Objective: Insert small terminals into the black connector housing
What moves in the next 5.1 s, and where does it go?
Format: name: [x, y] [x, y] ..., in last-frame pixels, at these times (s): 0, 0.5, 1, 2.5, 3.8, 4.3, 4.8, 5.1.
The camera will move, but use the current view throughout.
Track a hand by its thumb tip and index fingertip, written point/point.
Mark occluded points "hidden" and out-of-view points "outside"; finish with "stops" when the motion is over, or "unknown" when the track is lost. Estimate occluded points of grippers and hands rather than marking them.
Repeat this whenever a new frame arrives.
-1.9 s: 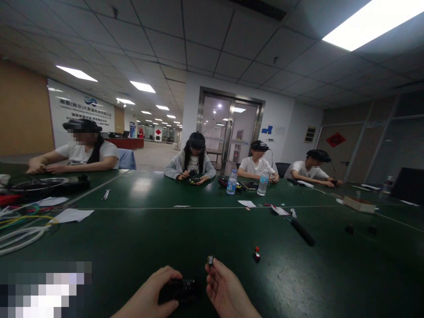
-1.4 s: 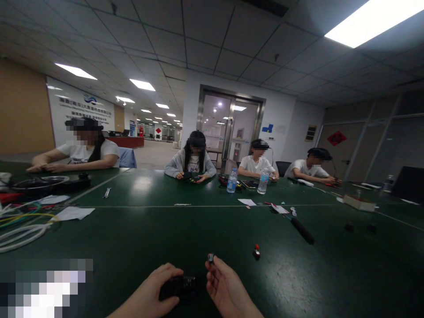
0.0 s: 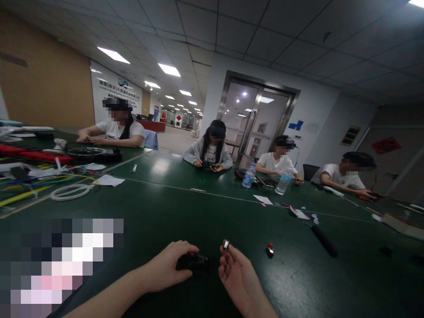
small silver-gray terminal: [226, 245] [228, 244] [229, 245] [230, 246] [231, 246] [233, 247] [235, 247] [232, 245]

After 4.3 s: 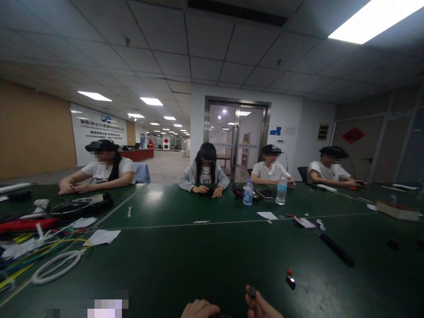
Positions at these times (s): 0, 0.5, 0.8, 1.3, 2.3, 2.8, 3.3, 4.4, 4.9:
black connector housing: outside outside outside outside outside outside outside [226, 313] [223, 316]
small silver-gray terminal: [254, 290] [256, 290] [252, 289] [245, 293] outside outside outside [230, 316] outside

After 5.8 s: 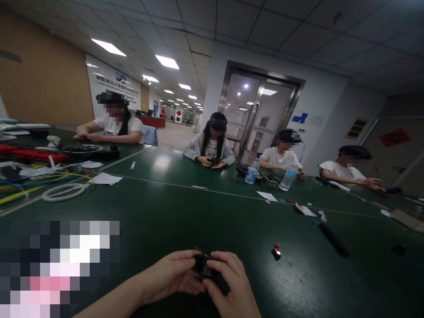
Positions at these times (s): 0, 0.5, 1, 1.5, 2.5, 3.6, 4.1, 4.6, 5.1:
small silver-gray terminal: [207, 269] [211, 264] [230, 245] [232, 247] [233, 249] [234, 251] stops
left hand: [200, 262]/[206, 260] [199, 261]/[206, 259] [199, 260]/[208, 256] [198, 260]/[207, 256] [201, 276]/[207, 256] [200, 280]/[207, 256] stops
right hand: [211, 283]/[206, 267] [215, 273]/[212, 261] [234, 250]/[231, 239] [237, 250]/[233, 246] [237, 246]/[230, 246] [236, 246]/[231, 244] [235, 247]/[231, 245] stops

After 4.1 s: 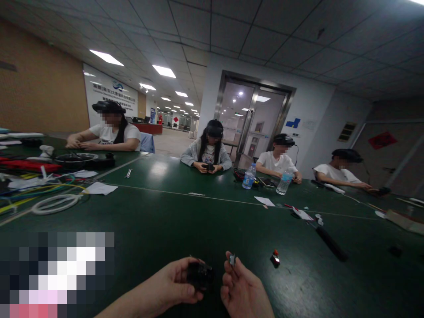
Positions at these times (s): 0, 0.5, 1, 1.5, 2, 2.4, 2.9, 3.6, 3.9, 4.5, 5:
small silver-gray terminal: [232, 260] [231, 259] [231, 261] [225, 262] [224, 264] [224, 265] [223, 264] [227, 260] stops
left hand: [197, 295]/[205, 267] [198, 299]/[205, 267] [196, 296]/[202, 266] [197, 298]/[203, 265] [196, 299]/[205, 264] [196, 297]/[204, 265] [200, 284]/[207, 266] [196, 303]/[205, 267] [196, 303]/[206, 267] [192, 280]/[205, 262] [187, 246]/[204, 262]
right hand: [233, 256]/[229, 254] [233, 257]/[229, 256] [233, 258]/[229, 257] [230, 260]/[224, 258] [229, 261]/[224, 260] [229, 262]/[224, 259] [228, 262]/[223, 260] [231, 258]/[226, 258] stops

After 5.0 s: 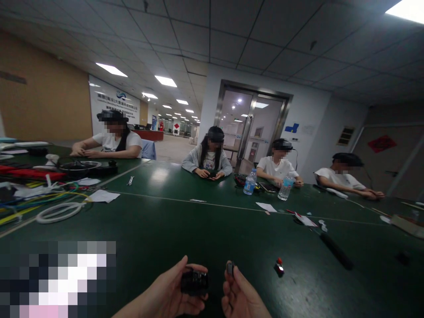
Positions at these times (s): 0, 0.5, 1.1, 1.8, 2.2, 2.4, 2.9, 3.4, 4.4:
black connector housing: [195, 282] [195, 286] [195, 286] [194, 286] [193, 283] [193, 286] [195, 292] [191, 291] [190, 295]
small silver-gray terminal: [230, 268] [230, 267] [235, 268] [201, 290] [202, 284] [200, 289] [199, 296] [200, 293] [200, 298]
left hand: [190, 254]/[207, 272] [193, 257]/[204, 272] [193, 261]/[203, 272] [193, 263]/[202, 271] [193, 263]/[201, 272] [193, 264]/[201, 272] [195, 264]/[200, 274] [188, 313]/[201, 279] [189, 311]/[200, 290]
right hand: [233, 266]/[229, 266] [233, 265]/[230, 264] [239, 267]/[234, 264] [203, 302]/[196, 290] [206, 299]/[199, 285] [202, 301]/[195, 288] [204, 310]/[197, 290] stops

